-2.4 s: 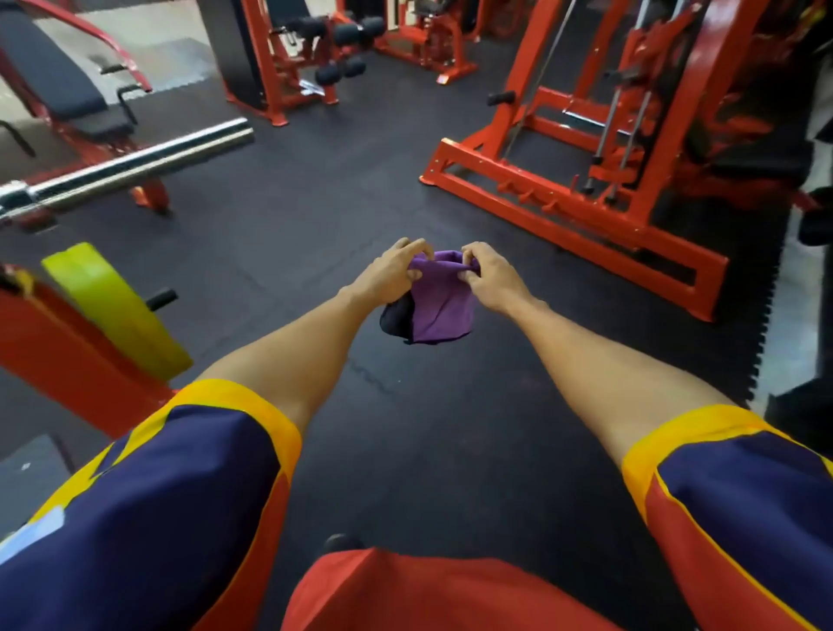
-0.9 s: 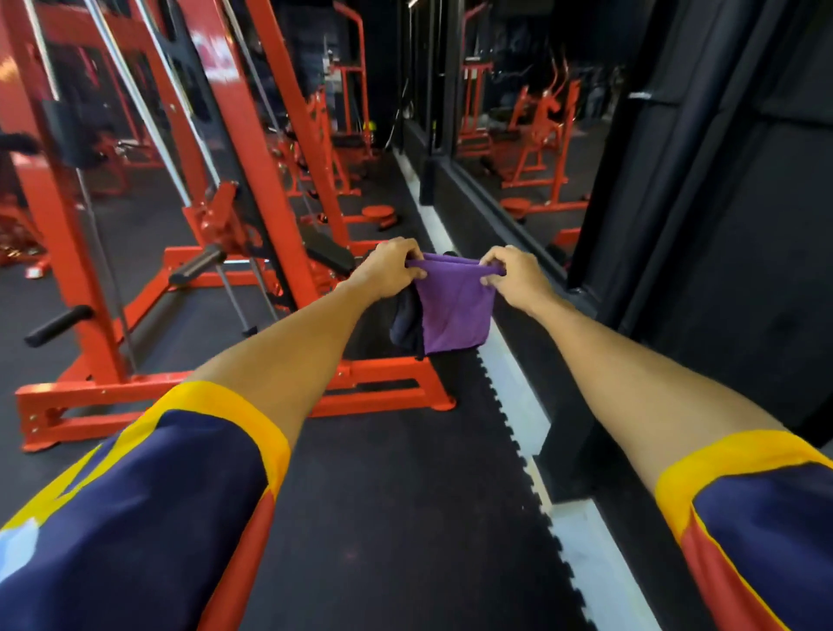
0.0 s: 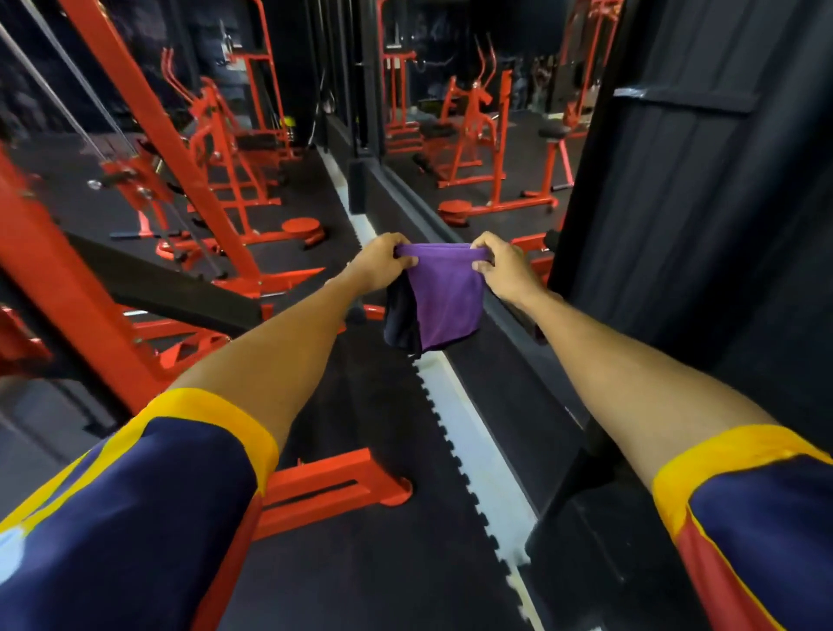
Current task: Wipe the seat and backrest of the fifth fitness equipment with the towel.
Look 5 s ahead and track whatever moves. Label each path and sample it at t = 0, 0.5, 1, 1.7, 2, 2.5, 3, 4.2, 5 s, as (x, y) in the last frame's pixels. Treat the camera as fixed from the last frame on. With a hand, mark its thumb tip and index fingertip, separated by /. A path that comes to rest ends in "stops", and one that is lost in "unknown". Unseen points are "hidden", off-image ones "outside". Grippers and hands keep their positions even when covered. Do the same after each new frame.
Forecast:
purple and black towel: (439, 295) (458, 286) (445, 283) (434, 299) (426, 300) (410, 310) (410, 321) (408, 316) (408, 314)
left hand: (412, 260)/(406, 253) (449, 268)/(441, 273) (440, 271)/(432, 271) (426, 296)/(426, 295) (410, 300)/(412, 303) (392, 321)/(391, 325) (396, 323)/(389, 325) (398, 321)/(390, 326) (397, 318)/(392, 332)
right hand: (476, 266)/(475, 258) (472, 265)/(466, 255) (445, 280)/(457, 272) (435, 295)/(436, 298) (431, 296)/(433, 298) (404, 314)/(408, 316) (404, 315)/(411, 313) (401, 319)/(401, 313) (403, 313)/(402, 311)

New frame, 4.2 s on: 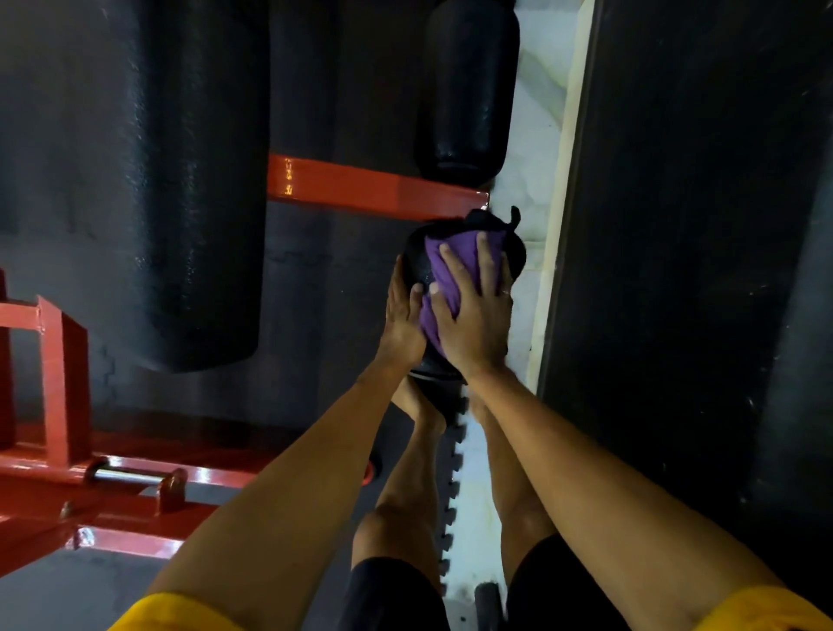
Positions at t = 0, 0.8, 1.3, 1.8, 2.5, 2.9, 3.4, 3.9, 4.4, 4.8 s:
purple and black towel: (463, 276) (467, 260) (463, 266) (459, 296) (466, 250) (461, 337) (458, 347) (465, 325) (462, 290) (472, 271)
left hand: (421, 284)/(402, 259) (420, 272)/(409, 266) (409, 280)/(410, 280) (401, 265)/(413, 283) (406, 275)/(413, 278) (387, 258)/(431, 276) (381, 253)/(424, 270) (386, 258)/(419, 269) (394, 277)/(415, 281) (409, 278)/(406, 279)
right hand: (430, 289)/(447, 244) (449, 258)/(459, 225) (443, 279)/(449, 238) (440, 318)/(441, 273) (446, 267)/(452, 226) (427, 368)/(429, 320) (424, 376)/(432, 330) (435, 354)/(440, 306) (437, 321)/(444, 268) (437, 289)/(450, 247)

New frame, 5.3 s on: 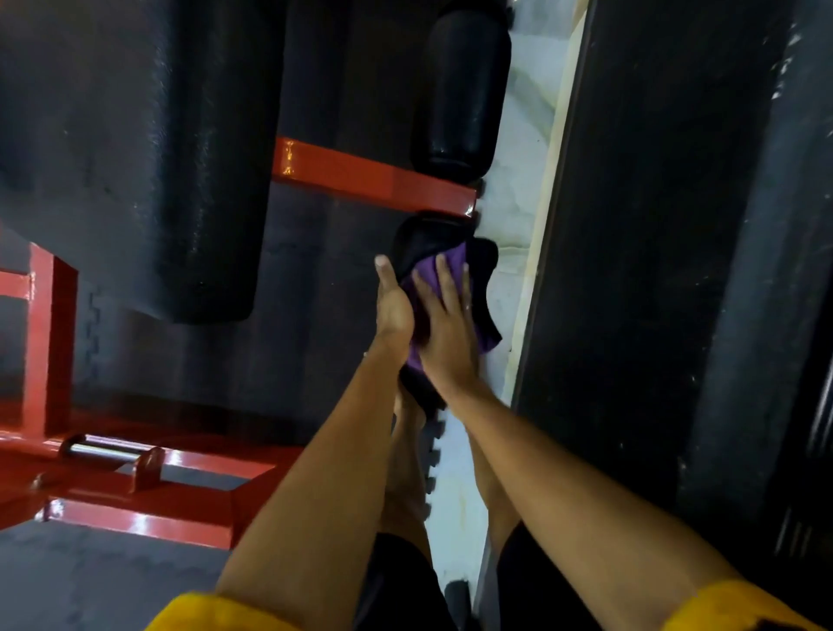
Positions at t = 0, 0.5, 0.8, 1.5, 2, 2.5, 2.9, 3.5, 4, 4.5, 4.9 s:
purple and black towel: (449, 297) (447, 336) (462, 250) (456, 286) (462, 265) (484, 235) (490, 129) (482, 90) (473, 136) (481, 111) (498, 43)
left hand: (378, 255)/(415, 271) (359, 246)/(393, 271) (391, 267)/(394, 272) (377, 255)/(394, 267) (382, 245)/(398, 264) (396, 200)/(399, 227) (406, 52)/(434, 113) (414, 62)/(432, 100) (427, 67)/(439, 110) (412, 31)/(417, 98) (444, 47)/(437, 60)
right hand: (406, 323)/(419, 272) (427, 365)/(428, 318) (436, 270)/(443, 231) (429, 321)/(433, 270) (433, 267)/(446, 230) (485, 217)/(497, 178) (492, 105)/(517, 64) (446, 77)/(491, 50) (446, 149)/(468, 110) (456, 135)/(471, 89) (476, 49)/(490, 13)

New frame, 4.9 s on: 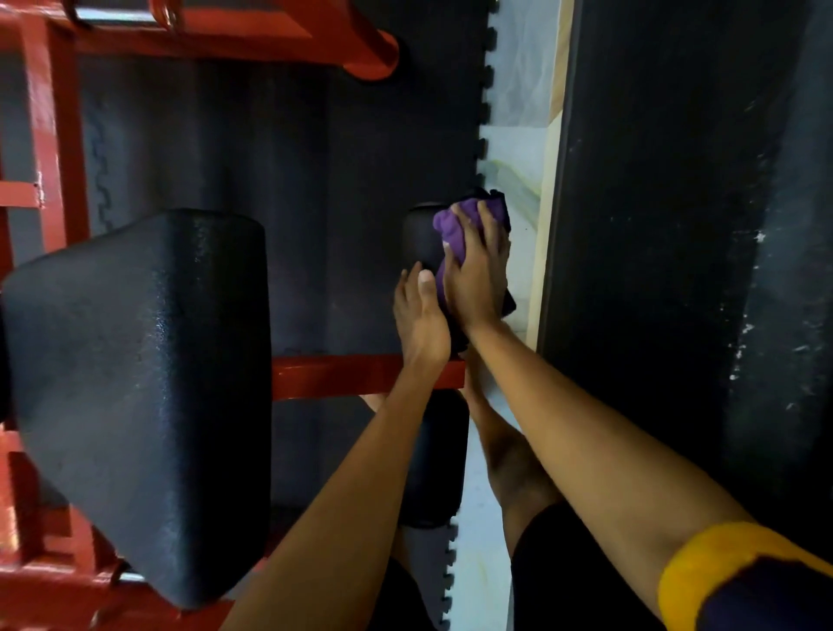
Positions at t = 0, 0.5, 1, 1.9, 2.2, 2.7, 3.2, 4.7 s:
purple and black towel: (470, 241) (470, 267) (469, 308) (462, 259) (465, 251) (460, 255) (469, 300) (469, 244)
left hand: (417, 275)/(413, 263) (421, 268)/(414, 270) (398, 254)/(414, 262) (397, 258)/(408, 260) (394, 257)/(405, 259) (398, 261)/(411, 258) (396, 268)/(425, 262) (411, 268)/(414, 264)
right hand: (449, 249)/(460, 212) (438, 285)/(450, 243) (442, 329)/(449, 284) (432, 266)/(478, 226) (427, 244)/(462, 213) (427, 249)/(457, 218) (441, 305)/(479, 273) (442, 255)/(453, 216)

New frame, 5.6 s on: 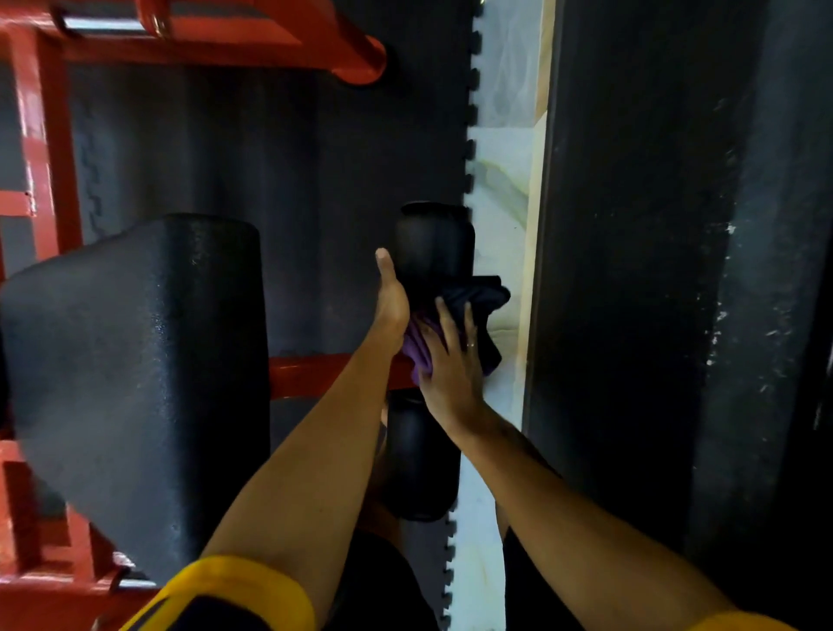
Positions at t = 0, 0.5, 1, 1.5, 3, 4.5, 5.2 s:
purple and black towel: (450, 328) (452, 267) (460, 245) (449, 322) (212, 435) (191, 288) (191, 244)
left hand: (383, 246)/(416, 262) (379, 248)/(401, 253) (409, 261)/(416, 261) (398, 278)/(438, 292) (105, 402)/(187, 402) (131, 296)/(126, 241) (124, 301)/(125, 241)
right hand: (423, 365)/(422, 320) (422, 285)/(441, 243) (432, 253)/(446, 216) (431, 340)/(438, 298) (228, 465)/(255, 410) (140, 272)/(203, 218) (136, 200)/(188, 192)

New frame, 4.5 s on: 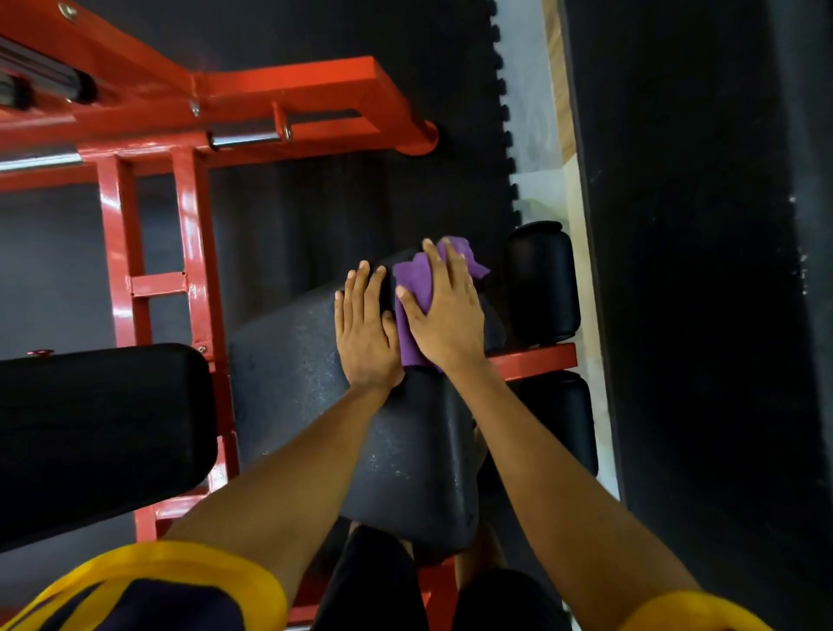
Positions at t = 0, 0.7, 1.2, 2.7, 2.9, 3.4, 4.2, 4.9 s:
purple and black towel: (429, 294) (418, 266) (438, 261) (462, 387) (450, 441) (456, 507) (453, 536) (443, 444)
left hand: (383, 308)/(374, 270) (384, 311)/(375, 269) (383, 311)/(373, 268) (388, 358)/(368, 317) (390, 383)/(372, 340) (391, 447)/(373, 403) (390, 448)/(373, 405) (384, 435)/(370, 399)
right hand: (400, 286)/(433, 245) (392, 238)/(410, 231) (432, 233)/(430, 239) (464, 379)/(461, 391) (415, 470)/(445, 424) (423, 531)/(456, 490) (428, 520)/(476, 526) (408, 461)/(420, 417)

